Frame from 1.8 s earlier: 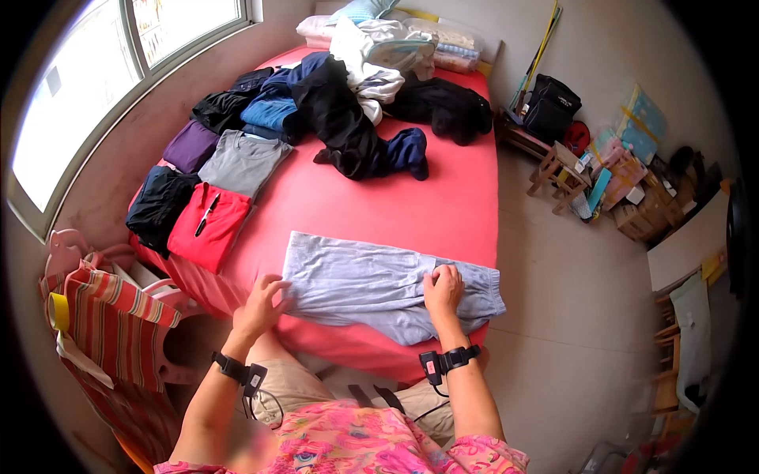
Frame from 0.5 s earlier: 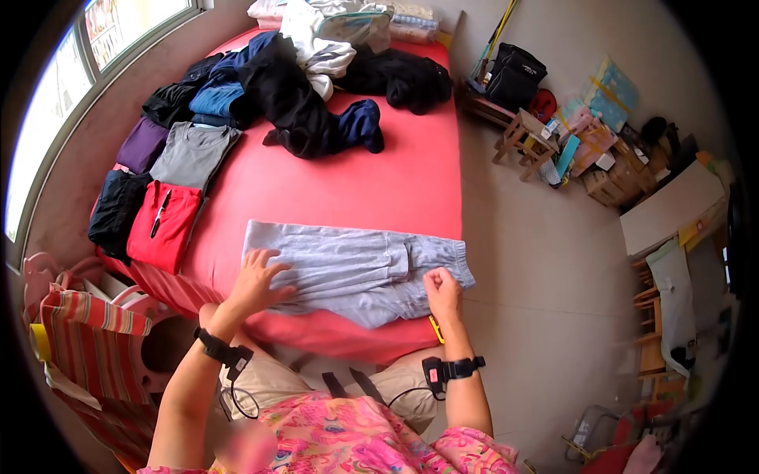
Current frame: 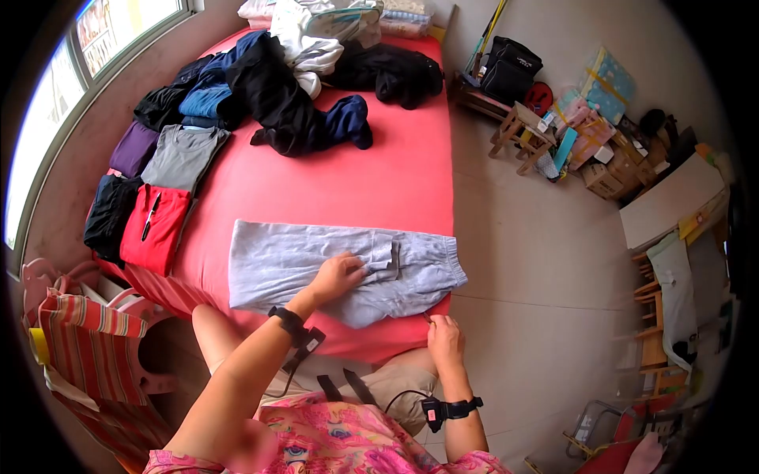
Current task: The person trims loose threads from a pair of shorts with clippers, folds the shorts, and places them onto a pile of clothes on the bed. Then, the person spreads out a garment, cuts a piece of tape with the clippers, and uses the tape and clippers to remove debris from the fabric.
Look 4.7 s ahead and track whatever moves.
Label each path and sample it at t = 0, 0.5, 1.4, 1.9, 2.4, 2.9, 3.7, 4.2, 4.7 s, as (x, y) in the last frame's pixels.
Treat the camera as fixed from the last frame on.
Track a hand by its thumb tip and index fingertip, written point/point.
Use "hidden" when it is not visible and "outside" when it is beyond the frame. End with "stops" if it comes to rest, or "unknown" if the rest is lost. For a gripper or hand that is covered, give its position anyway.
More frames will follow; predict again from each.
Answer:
yellow thread clippers: (429, 320) (400, 283) (374, 272) (377, 273) (385, 273) (398, 267) (374, 270) (373, 269) (397, 261)
right hand: (430, 325)/(433, 317) (394, 284)/(396, 279) (367, 273)/(375, 270) (369, 273)/(376, 270) (368, 271)/(381, 261) (392, 257)/(392, 265) (366, 274)/(377, 267) (367, 272)/(377, 269) (391, 261)/(396, 263)

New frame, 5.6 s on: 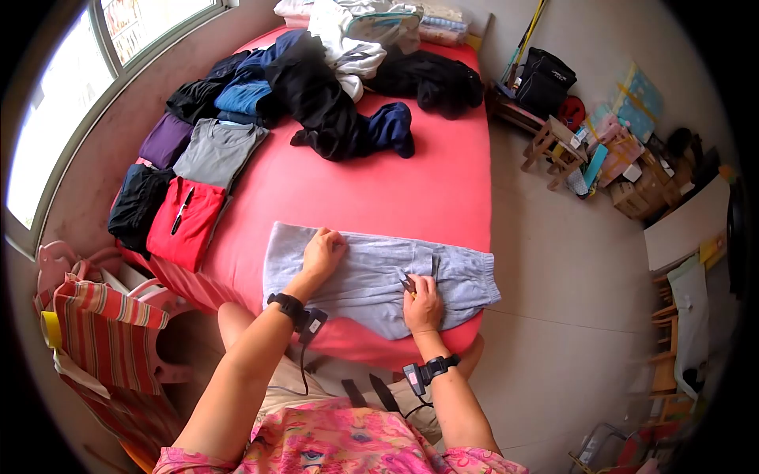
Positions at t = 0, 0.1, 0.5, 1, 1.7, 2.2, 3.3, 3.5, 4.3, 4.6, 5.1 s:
light grey sweatpants: (377, 278) (377, 278) (377, 278) (377, 278) (377, 278) (377, 278) (377, 278) (377, 278) (377, 278) (383, 280) (362, 265)
yellow thread clippers: (409, 286) (409, 286) (409, 286) (419, 288) (438, 275) (436, 284) (458, 266) (459, 269) (475, 278) (498, 297) (480, 308)
left hand: (344, 247)/(340, 242) (342, 244)/(337, 242) (202, 287)/(195, 289) (267, 300)/(268, 293) (361, 295)/(362, 290) (365, 300)/(368, 296) (316, 268)/(309, 239) (321, 268)/(313, 237) (283, 258)/(266, 241) (289, 275)/(281, 277) (258, 236)/(249, 230)
right hand: (407, 290)/(411, 275) (407, 290)/(412, 276) (409, 291)/(411, 277) (411, 290)/(414, 277) (424, 278)/(434, 277) (427, 288)/(436, 284) (444, 264)/(452, 266) (445, 268)/(452, 267) (465, 272)/(477, 268) (480, 290)/(499, 294) (455, 310)/(477, 304)

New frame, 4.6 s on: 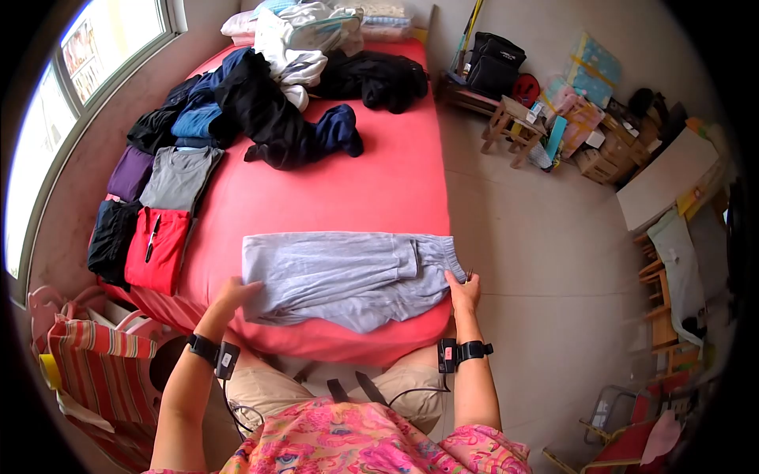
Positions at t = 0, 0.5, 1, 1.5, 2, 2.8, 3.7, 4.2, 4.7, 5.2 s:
light grey sweatpants: (350, 277) (325, 266) (318, 266) (322, 266) stops
yellow thread clippers: (467, 277) (448, 291) (368, 318) (359, 313) (359, 286) (350, 326) hidden hidden hidden (360, 312)
left hand: (258, 285)/(251, 288) (225, 252)/(216, 248) (319, 321)/(323, 306) (317, 307)/(318, 301) (326, 300)/(319, 293) (318, 320)/(321, 315) (317, 279)/(314, 279) (325, 284)/(335, 275) (326, 273)/(328, 269) (326, 299)/(331, 290)
right hand: (447, 273)/(467, 274) (423, 296)/(445, 288) (361, 319)/(361, 305) (350, 319)/(354, 299) (344, 287)/(351, 284) (357, 335)/(343, 330) (351, 315)/(336, 302) (346, 321)/(334, 305) (341, 314)/(333, 294) (359, 304)/(354, 291)

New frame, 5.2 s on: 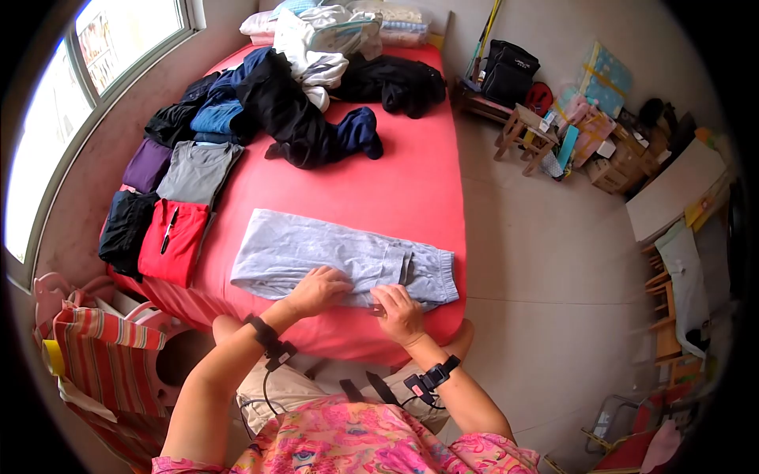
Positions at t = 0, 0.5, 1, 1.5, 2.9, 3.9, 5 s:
light grey sweatpants: (345, 261) (350, 263) (344, 262) (372, 265) stops
yellow thread clippers: (378, 309) (376, 293) (374, 292) (375, 291) hidden hidden hidden
left hand: (344, 296)/(350, 288) (254, 251)/(240, 235) (255, 246)/(252, 241) (357, 287)/(364, 267) (321, 245)/(320, 242) (272, 267)/(272, 270) (366, 266)/(349, 257)
right hand: (377, 302)/(373, 289) (370, 293)/(376, 265) (370, 292)/(377, 266) (373, 296)/(379, 266) (373, 294)/(380, 269) (374, 294)/(380, 268) (385, 305)/(383, 285)

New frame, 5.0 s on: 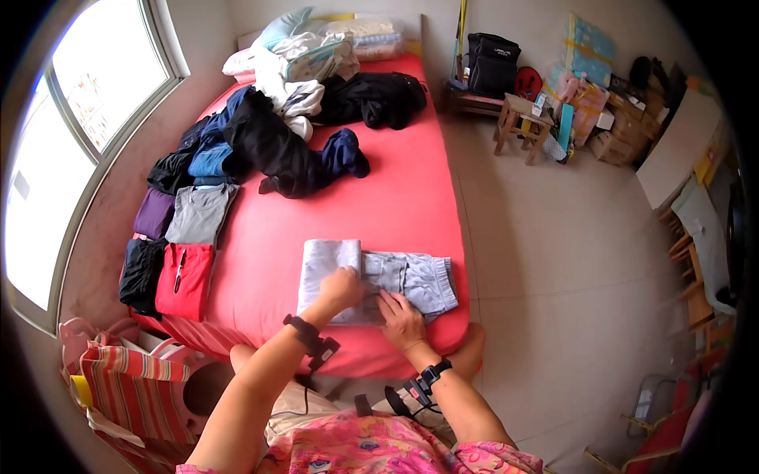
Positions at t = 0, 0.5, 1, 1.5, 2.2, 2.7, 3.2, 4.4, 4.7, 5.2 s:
light grey sweatpants: (371, 282) (371, 282) (376, 285) (351, 287) (299, 286) (337, 293) (339, 295) (334, 301) (332, 305) (332, 297)
yellow thread clippers: hidden hidden hidden (438, 299) (425, 297) (425, 298) (385, 287) (323, 240) (329, 240) (357, 273)
left hand: (362, 284)/(346, 277) (370, 281)/(362, 281) (324, 288)/(305, 285) (297, 283)/(294, 284) (269, 271)/(256, 260) (370, 312)/(355, 297) (313, 303)/(314, 306) (300, 339)/(297, 336) (296, 351)/(295, 348) (308, 309)/(309, 286)
right hand: (384, 319)/(379, 300) (379, 315)/(379, 298) (424, 310)/(426, 291) (416, 303)/(431, 295) (410, 296)/(411, 302) (410, 297)/(410, 304) (365, 287)/(376, 283) (320, 247)/(323, 241) (325, 244)/(332, 242) (355, 274)/(349, 258)

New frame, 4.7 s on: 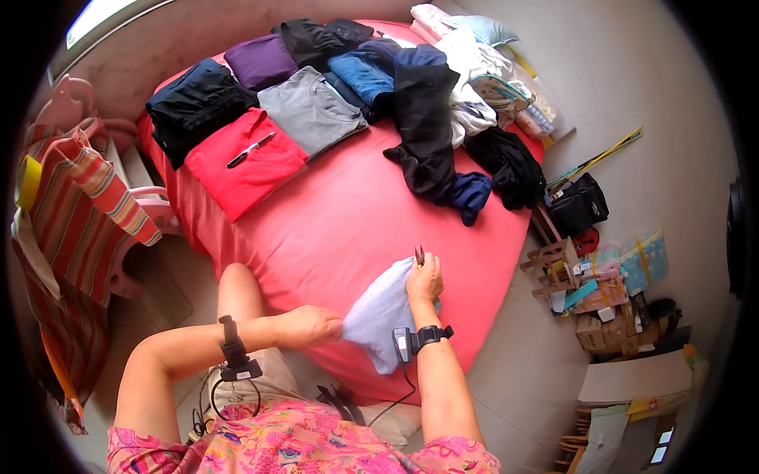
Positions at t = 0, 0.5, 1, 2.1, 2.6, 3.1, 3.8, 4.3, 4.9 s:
light grey sweatpants: (383, 314) (399, 315) (391, 310) (375, 288) (371, 286) (365, 286) (365, 283) (370, 286) (370, 286)
yellow thread clippers: (420, 258) (434, 313) (445, 329) (444, 344) (412, 303) (410, 305) (419, 275) (391, 294) (382, 281)
left hand: (331, 338)/(332, 333) (378, 314)/(395, 296) (381, 298)/(368, 262) (354, 319)/(371, 302) (353, 257)/(345, 248) (344, 243)/(335, 238) (360, 241)/(353, 232) (363, 276)/(368, 248) (359, 270)/(367, 247)
right hand: (414, 259)/(420, 262) (430, 312)/(439, 299) (443, 326)/(452, 316) (444, 346)/(452, 339) (403, 297)/(408, 306) (406, 295)/(408, 301) (412, 271)/(414, 276) (387, 296)/(398, 276) (373, 280)/(380, 281)

